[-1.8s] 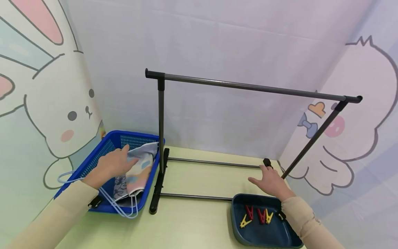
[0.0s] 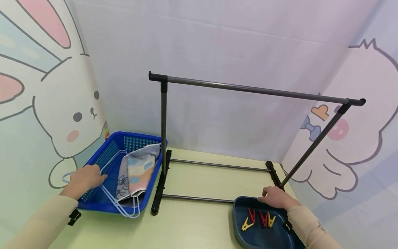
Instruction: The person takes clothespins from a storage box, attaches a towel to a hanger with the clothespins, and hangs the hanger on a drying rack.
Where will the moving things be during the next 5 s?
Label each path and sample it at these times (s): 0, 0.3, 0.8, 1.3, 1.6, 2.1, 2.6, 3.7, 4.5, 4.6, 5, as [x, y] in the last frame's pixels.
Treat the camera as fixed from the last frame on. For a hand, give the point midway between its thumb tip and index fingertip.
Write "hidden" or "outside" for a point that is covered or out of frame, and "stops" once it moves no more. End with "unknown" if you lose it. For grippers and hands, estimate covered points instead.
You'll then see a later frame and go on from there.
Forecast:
light blue wire hanger: [103, 187] [103, 185] [104, 186] [102, 183] [101, 181] [101, 177] [102, 169] [103, 163] [101, 154] [100, 153] [99, 148]
left hand: [97, 181] [97, 181] [97, 186] [93, 182] [93, 178] [93, 175] [97, 171] [101, 162] [99, 158] unknown
right hand: [263, 202] [263, 203] [262, 205] [262, 204] [263, 208] [258, 218] [253, 223] [251, 230] stops

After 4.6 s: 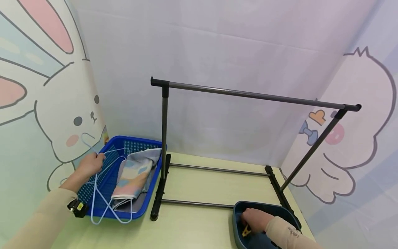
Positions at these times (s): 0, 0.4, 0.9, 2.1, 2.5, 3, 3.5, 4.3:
light blue wire hanger: [100, 157] [99, 152] [97, 144] [99, 134] [102, 134] [98, 125] [85, 120] [74, 112]
pastel polka-dot towel: [135, 174] [134, 172] [134, 168] [132, 162] [134, 163] [129, 160] [123, 160] [111, 162]
yellow clothespin: [246, 231] [246, 231] [246, 227] [245, 223] [245, 222] [246, 221] [247, 220] [248, 211]
right hand: [250, 235] [250, 233] [250, 232] [249, 229] [249, 229] [250, 228] [251, 227] [250, 217]

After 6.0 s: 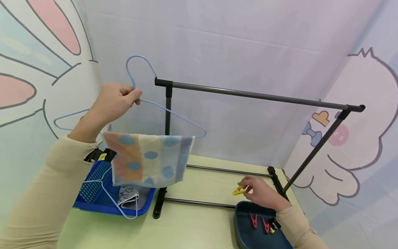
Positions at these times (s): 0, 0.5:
light blue wire hanger: [141, 100] [153, 100]
pastel polka-dot towel: [149, 159] [159, 160]
left hand: [137, 98] [150, 98]

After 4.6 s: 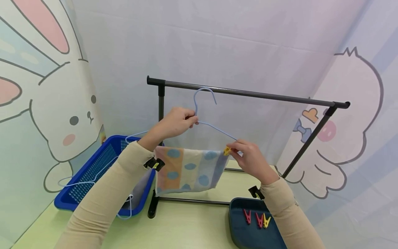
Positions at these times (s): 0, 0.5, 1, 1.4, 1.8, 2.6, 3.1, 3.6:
left hand: [194, 123] [195, 124] [193, 126] [194, 127] [195, 128] [194, 129] stops
right hand: [229, 153] [230, 153] [232, 152] [239, 165] [245, 177] [250, 198] [249, 212] [248, 217]

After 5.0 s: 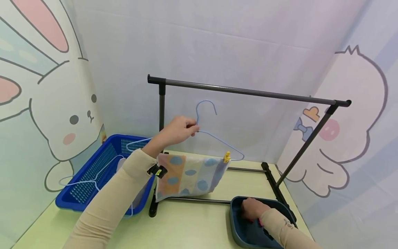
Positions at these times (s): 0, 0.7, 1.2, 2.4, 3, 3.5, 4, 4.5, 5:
light blue wire hanger: [199, 131] [201, 131] [202, 130] [207, 132] [210, 134] [211, 133] [212, 134] [215, 134] [217, 135]
pastel polka-dot towel: [190, 175] [195, 177] [197, 177] [204, 178] [207, 179] [208, 179] [210, 180] [211, 179] [207, 185]
yellow clothespin: [227, 157] [232, 156] [234, 153] [239, 153] [243, 155] [244, 152] [248, 153] [251, 153] [251, 153]
red clothespin: hidden [251, 221] [247, 209] [242, 201] [233, 193] [224, 188] [220, 188] [214, 182] [210, 180]
left hand: [197, 132] [200, 131] [200, 130] [205, 133] [209, 135] [209, 135] [212, 134] [213, 136] [214, 137]
right hand: [247, 220] [247, 221] [246, 218] [240, 208] [230, 201] [223, 195] [217, 193] [214, 188] [210, 185]

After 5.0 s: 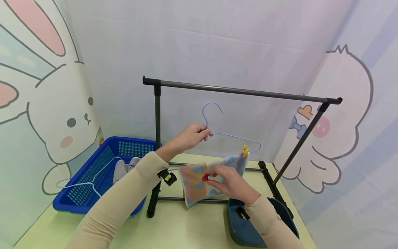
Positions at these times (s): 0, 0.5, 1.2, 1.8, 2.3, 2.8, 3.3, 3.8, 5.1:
red clothespin: [206, 178] [201, 174] [194, 170] [189, 167] [187, 167] [186, 168] [186, 167] stops
right hand: [206, 183] [203, 178] [197, 174] [191, 171] [188, 171] [186, 171] [185, 170] [185, 170] [196, 172]

